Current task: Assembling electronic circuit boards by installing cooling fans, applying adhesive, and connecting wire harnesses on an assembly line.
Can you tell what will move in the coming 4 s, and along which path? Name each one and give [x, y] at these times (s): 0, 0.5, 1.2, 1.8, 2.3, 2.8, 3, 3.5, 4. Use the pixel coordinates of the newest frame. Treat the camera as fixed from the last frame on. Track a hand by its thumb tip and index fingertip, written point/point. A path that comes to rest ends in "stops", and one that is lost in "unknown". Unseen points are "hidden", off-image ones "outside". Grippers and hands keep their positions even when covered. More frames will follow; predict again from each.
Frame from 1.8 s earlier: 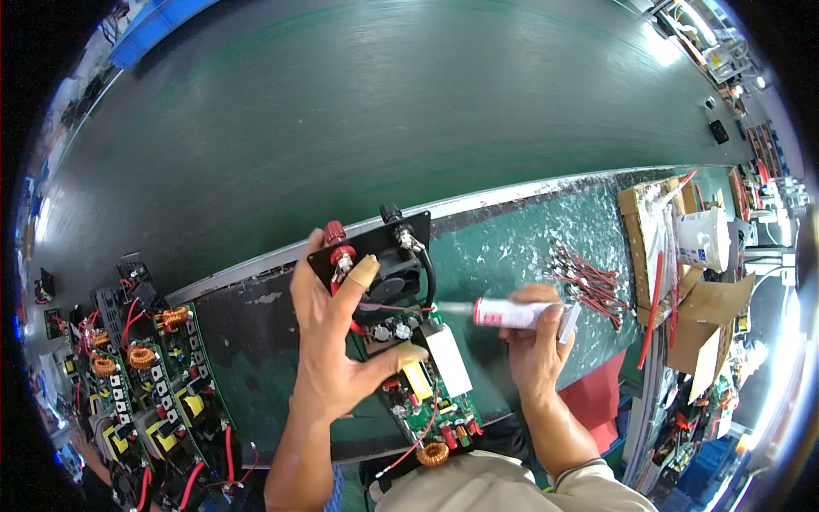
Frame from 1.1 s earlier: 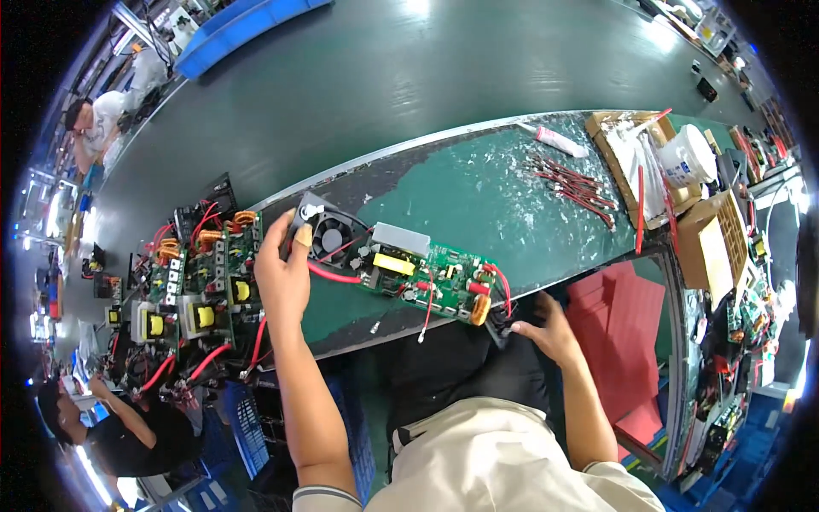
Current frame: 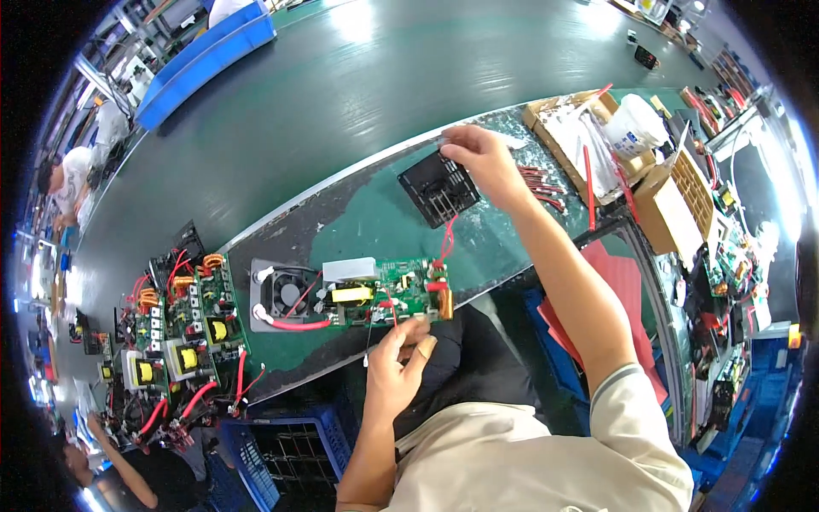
black vented socket panel: [439, 187] [440, 182] [440, 182] [440, 182] [426, 186] [503, 239] [487, 258] [485, 183] [486, 212]
left hand: [429, 342]/[420, 318] [372, 359]/[376, 335] [429, 276]/[436, 260] [411, 266]/[417, 252] [392, 269]/[391, 253] [401, 256]/[400, 244] [405, 252]/[406, 239] [411, 256]/[414, 240] [416, 258]/[417, 242]
right hand: [441, 148]/[440, 134] [435, 328]/[409, 296] [456, 262]/[451, 265] [453, 209]/[451, 189] [462, 195]/[431, 181] [475, 219]/[487, 221] [501, 239]/[453, 226] [513, 189]/[494, 173] [489, 225]/[491, 206]

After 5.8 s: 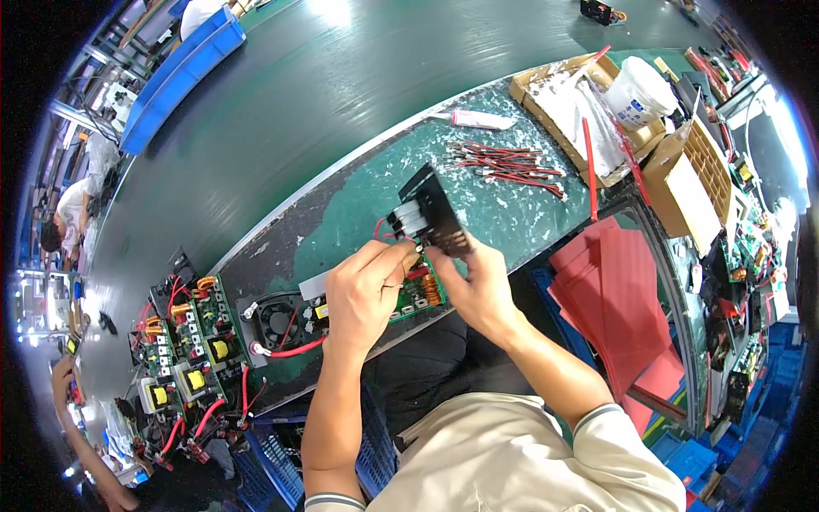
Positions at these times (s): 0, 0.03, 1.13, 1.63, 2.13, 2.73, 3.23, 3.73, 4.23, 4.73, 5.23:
black vented socket panel: [433, 211] [437, 207] [433, 210] [427, 217] [412, 226] [433, 191] [418, 189] stops
left hand: [398, 265]/[408, 248] [397, 265]/[408, 248] [397, 266]/[407, 249] [395, 266]/[403, 252] [393, 266]/[394, 267] [403, 264]/[403, 252] [407, 271]/[410, 251] [408, 264]/[413, 247] [393, 248]/[396, 236] [347, 227]/[342, 217] [332, 213]/[330, 210]
right hand: [434, 251]/[430, 229] [435, 251]/[431, 226] [433, 249]/[430, 234] [431, 254]/[428, 231] [431, 266]/[423, 215] [444, 228]/[463, 232] [422, 252]/[423, 266] [431, 249]/[430, 249] [430, 214]/[436, 199] [453, 242]/[465, 215] [353, 437]/[348, 480]

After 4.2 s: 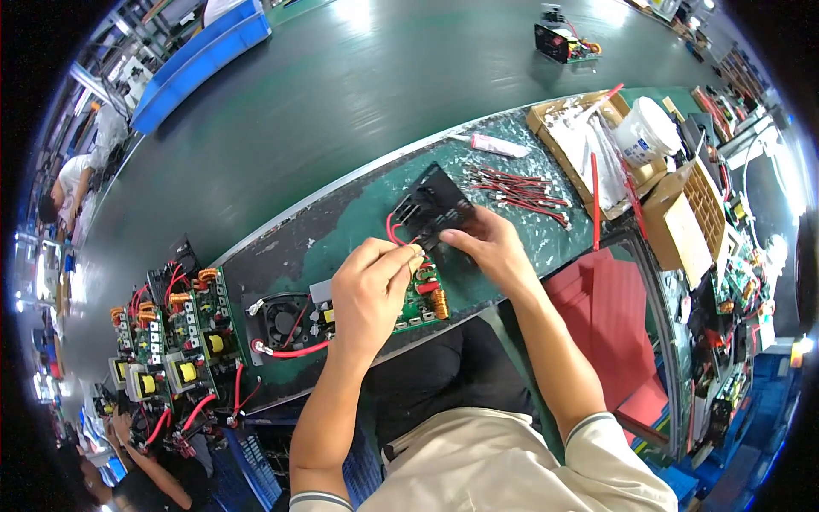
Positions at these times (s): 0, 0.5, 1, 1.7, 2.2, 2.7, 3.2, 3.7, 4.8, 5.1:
green circuit board with fan: [409, 301] [409, 301] [409, 301] [409, 301] [409, 301] [409, 301] [409, 301] [388, 291] [383, 281] [383, 281]
black vented socket panel: [433, 206] [432, 209] [432, 209] [433, 209] [430, 209] [428, 215] [433, 210] [425, 187] stops
long red-handled brush: [596, 198] [596, 198] [596, 198] [596, 198] [596, 198] [596, 198] [596, 198] [596, 198] [646, 181] [646, 181]
left hand: [407, 261]/[412, 249] [364, 236]/[359, 225] [347, 220]/[344, 217] [401, 255]/[401, 241] [404, 254]/[408, 239] [406, 257]/[411, 243] [416, 260]/[416, 241] [397, 333]/[367, 266] [407, 330]/[352, 281] [409, 332]/[353, 282]
right hand: [444, 232]/[449, 217] [465, 261]/[478, 236] [346, 443]/[338, 487] [455, 233]/[461, 221] [442, 247]/[441, 225] [442, 257]/[441, 224] [440, 251]/[445, 237] [433, 318]/[435, 250] [608, 165]/[611, 161] [612, 170]/[614, 167]

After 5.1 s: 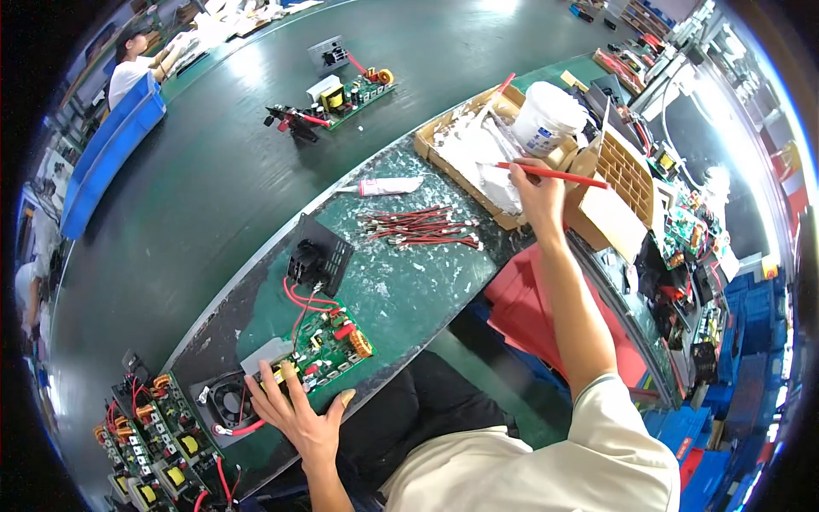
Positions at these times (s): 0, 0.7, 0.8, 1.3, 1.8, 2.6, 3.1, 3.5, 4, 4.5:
long red-handled brush: [550, 173] [548, 163] [551, 161] [508, 244] [437, 433] [415, 429] [393, 453] [402, 415] [398, 400] [412, 413]
right hand: [514, 168]/[516, 163] [509, 158]/[514, 150] [512, 155]/[516, 151] [500, 219]/[493, 203] [402, 377]/[396, 371] [371, 388]/[365, 387] [353, 404]/[346, 404] [380, 357]/[369, 348] [367, 384]/[351, 376] [376, 351]/[361, 346]

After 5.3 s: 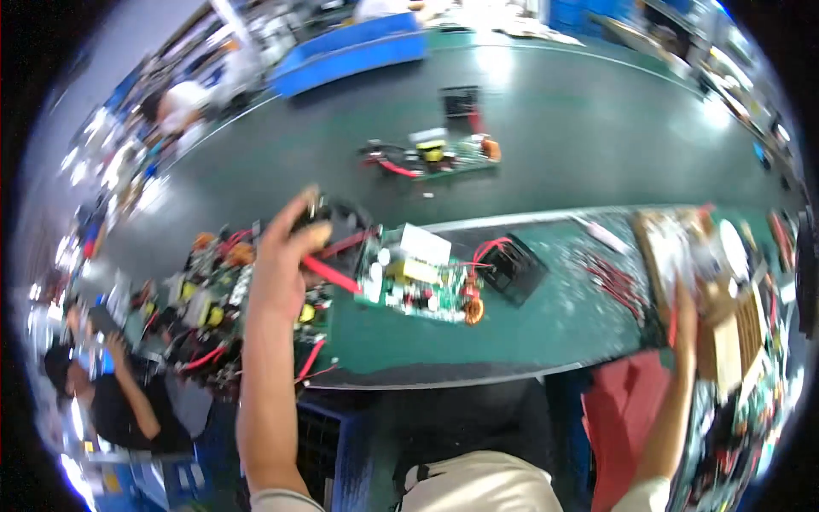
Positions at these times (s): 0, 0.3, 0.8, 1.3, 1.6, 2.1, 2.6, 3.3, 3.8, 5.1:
green circuit board with fan: [416, 278] [246, 175] [236, 190] [195, 199] stops
black vented socket panel: [513, 269] [317, 197] [281, 200] hidden hidden hidden hidden hidden hidden hidden
long red-handled brush: [673, 320] [664, 302] stops
green circuit board with fan: [442, 156] [442, 156] [442, 156] [382, 152] [373, 126] [468, 327] [460, 310] [462, 321] stops
left hand: [308, 232]/[301, 191] [181, 136]/[182, 122] [194, 180]/[188, 153] [330, 158]/[309, 122] [336, 106]/[354, 17] [446, 252]/[505, 173] [450, 194]/[449, 149] [402, 245]/[388, 206] [393, 299]/[382, 284] [461, 290]/[439, 265]
right hand: [676, 291]/[677, 272] [682, 308]/[683, 283] [547, 324]/[539, 303] [537, 312]/[533, 295] [567, 325]/[564, 304] [575, 345]/[569, 330] [386, 346]/[391, 299] [398, 441]/[370, 436] [536, 262]/[527, 258] [449, 253]/[448, 259]

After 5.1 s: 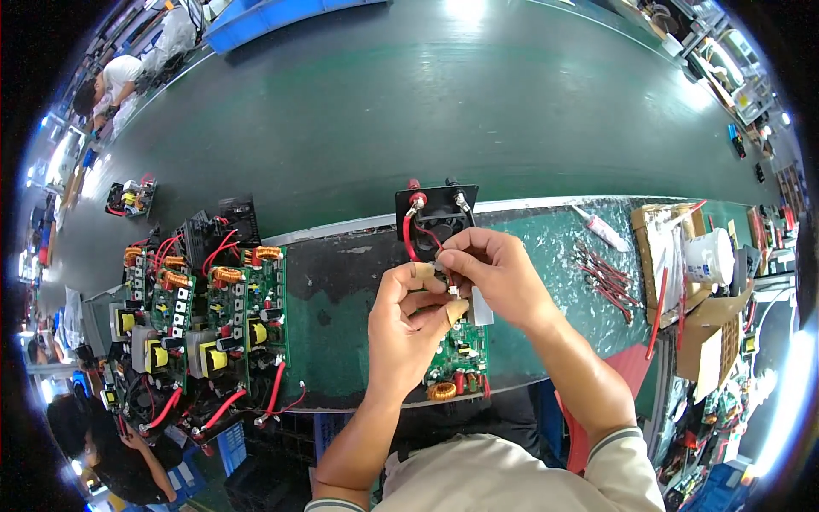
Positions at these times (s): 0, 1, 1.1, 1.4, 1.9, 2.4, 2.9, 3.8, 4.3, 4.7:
green circuit board with fan: [458, 343] [458, 343] [458, 343] [451, 329] stops
left hand: [456, 301]/[430, 270] [429, 238]/[396, 185] [419, 230]/[389, 171] [424, 263]/[402, 216] [406, 233]/[400, 196] [440, 238]/[431, 208] [437, 252]/[433, 218] [431, 251]/[417, 210] stops
right hand: [443, 256]/[440, 262] [484, 248]/[480, 244] [489, 249]/[487, 241] [483, 273]/[481, 264] [484, 270]/[484, 262] [486, 269]/[485, 262] [488, 270]/[485, 260] [486, 268]/[485, 260] [487, 276]/[487, 263] [487, 275]/[485, 262]

